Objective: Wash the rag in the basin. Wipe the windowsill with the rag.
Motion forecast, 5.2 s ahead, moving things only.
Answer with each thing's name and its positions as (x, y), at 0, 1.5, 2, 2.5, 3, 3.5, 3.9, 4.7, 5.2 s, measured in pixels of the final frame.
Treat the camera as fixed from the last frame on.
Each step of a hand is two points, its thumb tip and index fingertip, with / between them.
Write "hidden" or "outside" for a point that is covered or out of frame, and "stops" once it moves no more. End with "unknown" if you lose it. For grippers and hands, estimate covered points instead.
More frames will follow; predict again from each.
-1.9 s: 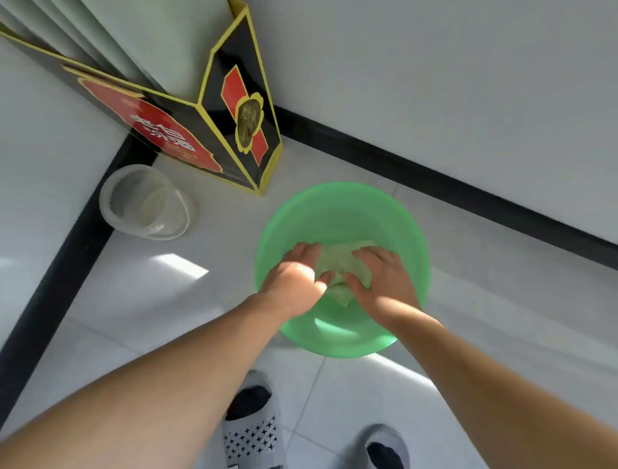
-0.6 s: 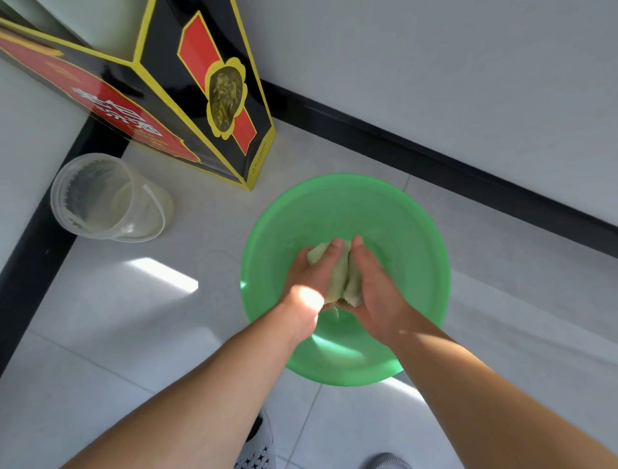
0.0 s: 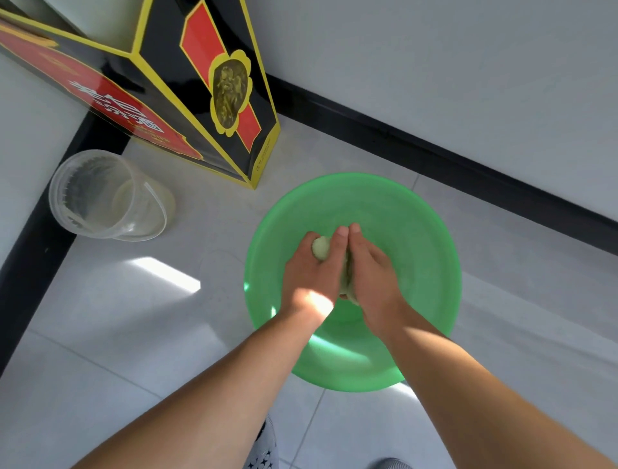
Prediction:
light green rag: (341, 268) (341, 270) (346, 270) (341, 284) (348, 290) hidden hidden hidden hidden
left hand: (341, 227)/(331, 254) (327, 234)/(328, 262) (336, 228)/(338, 252) (322, 236)/(327, 270) (340, 253)/(311, 261) unknown
right hand: (349, 225)/(330, 247) (336, 249)/(336, 264) (351, 234)/(339, 249) (346, 242)/(332, 268) (366, 248)/(358, 250) unknown

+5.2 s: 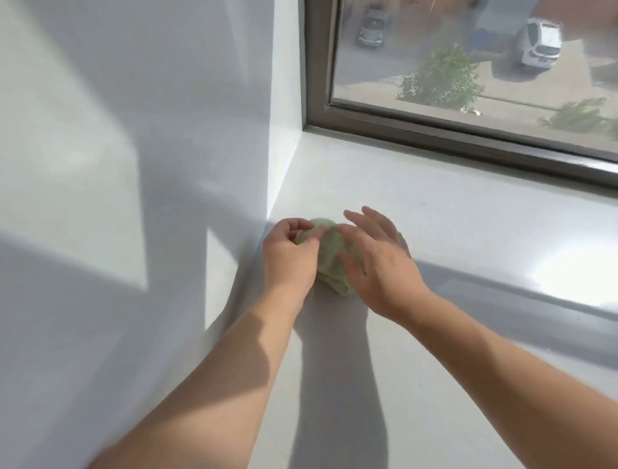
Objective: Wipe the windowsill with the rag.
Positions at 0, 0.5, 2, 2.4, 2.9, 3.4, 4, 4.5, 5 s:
light green rag: (330, 254) (345, 177) (379, 168) (347, 172) (323, 234) (357, 274) (346, 248) (284, 325) (336, 342)
left hand: (321, 225)/(314, 226) (311, 234)/(298, 216) (324, 268)/(300, 245) (314, 318)/(294, 286) (316, 320)/(276, 278) (305, 327)/(284, 303) (292, 370)/(270, 331) (272, 416)/(249, 380) (274, 410)/(251, 381)
right hand: (348, 253)/(337, 226) (349, 195)/(339, 170) (363, 178)/(361, 145) (324, 179)/(320, 151) (309, 258)/(289, 227) (352, 295)/(326, 265) (325, 259)/(316, 222) (270, 355)/(248, 319) (337, 369)/(302, 347)

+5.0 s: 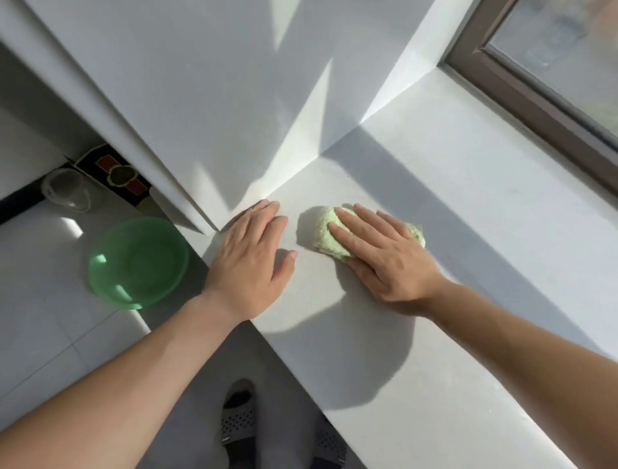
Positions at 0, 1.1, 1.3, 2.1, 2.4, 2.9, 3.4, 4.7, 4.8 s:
light green rag: (365, 235) (284, 234) (304, 292) (265, 301) (259, 284) (378, 251) (492, 150) (514, 198) (496, 199)
left hand: (289, 252)/(280, 225) (266, 310)/(214, 286) (269, 329)/(220, 304) (302, 383)/(235, 353) (285, 390)/(237, 351) (306, 289)/(289, 254) (390, 191)/(394, 165) (382, 188)/(395, 160) (372, 189)/(386, 166)
right hand: (353, 255)/(335, 224) (267, 255)/(250, 221) (301, 318)/(272, 288) (271, 327)/(227, 317) (262, 310)/(220, 299) (367, 280)/(347, 244) (476, 150)/(477, 120) (491, 193)/(506, 165) (469, 195)/(491, 167)

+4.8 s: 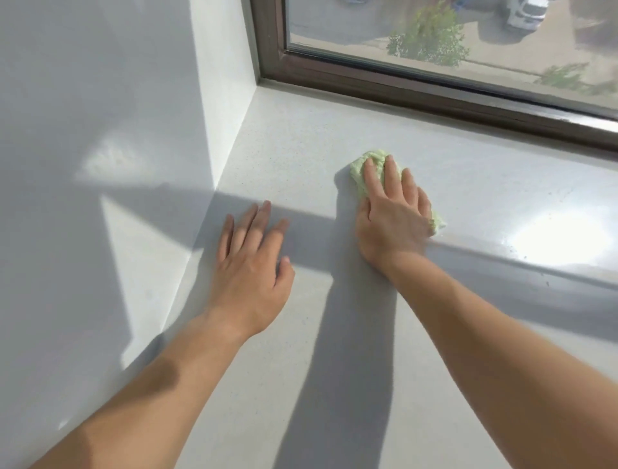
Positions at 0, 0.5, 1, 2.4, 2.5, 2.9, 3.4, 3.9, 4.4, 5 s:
light green rag: (392, 191) (347, 253) (356, 293) (406, 384) (376, 408) (412, 410) (443, 348) (432, 283) (457, 190) (471, 140)
left hand: (283, 255)/(282, 220) (271, 299)/(266, 255) (277, 296)/(269, 252) (255, 354)/(258, 312) (287, 364)/(293, 318) (311, 367)/(307, 317) (355, 328)/(339, 281) (349, 325)/(334, 277) (379, 214)/(368, 176) (403, 216)/(384, 175)
right hand: (370, 199)/(371, 163) (330, 279)/(320, 231) (340, 320)/(323, 279) (373, 392)/(387, 342) (345, 423)/(350, 373) (381, 425)/(380, 373) (409, 371)/(407, 321) (413, 303)/(394, 266) (440, 198)/(426, 167) (456, 146)/(446, 119)

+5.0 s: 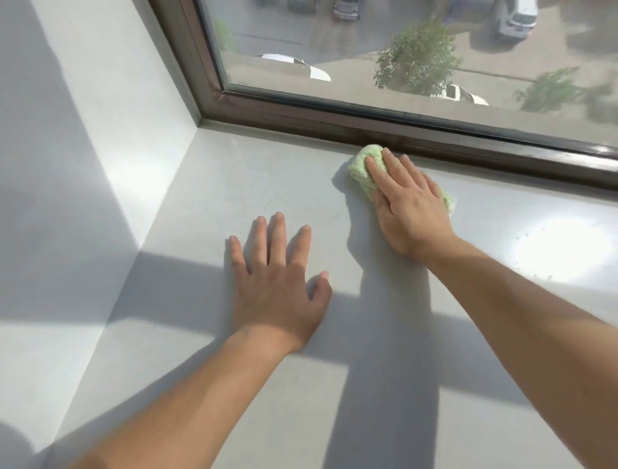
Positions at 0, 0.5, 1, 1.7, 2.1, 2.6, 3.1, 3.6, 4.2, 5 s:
light green rag: (397, 183) (468, 204) (449, 252) (501, 291) (504, 364) outside outside outside (571, 332) (531, 211)
left hand: (320, 270)/(303, 224) (335, 281)/(324, 245) (375, 365)/(356, 314) (374, 358)/(351, 302) (368, 354)/(342, 299) outside/(328, 445) outside/(317, 430) (400, 456)/(389, 392) (426, 392)/(410, 332) (454, 287)/(435, 244)
right hand: (381, 189)/(372, 160) (443, 204)/(445, 173) (426, 269)/(415, 231) (473, 302)/(469, 257) (470, 375)/(470, 322) outside/(400, 467) outside outside (541, 334)/(539, 286) (507, 214)/(499, 181)

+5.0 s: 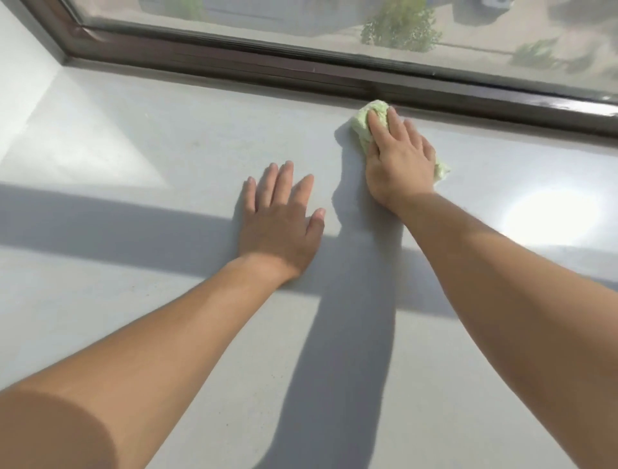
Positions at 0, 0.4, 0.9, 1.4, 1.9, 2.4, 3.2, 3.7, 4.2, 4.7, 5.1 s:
light green rag: (395, 141) (414, 133) (470, 152) (440, 203) (439, 319) (478, 378) (543, 433) (579, 343) (561, 262) (502, 221) (494, 172)
left hand: (315, 209)/(307, 174) (318, 209)/(309, 170) (325, 208)/(315, 170) (338, 199)/(325, 162) (365, 354)/(350, 299) (370, 369)/(347, 308) (402, 361)/(391, 306) (447, 349)/(431, 300) (454, 295)/(430, 248) (445, 277)/(418, 249) (463, 216)/(439, 177)
right hand: (373, 145)/(369, 116) (398, 136)/(390, 108) (447, 149)/(451, 122) (416, 214)/(415, 179) (421, 351)/(401, 306) (456, 405)/(437, 357) (520, 449)/(506, 397) (545, 356)/(542, 308) (532, 270)/(527, 230) (484, 235)/(468, 202) (474, 184)/(462, 153)

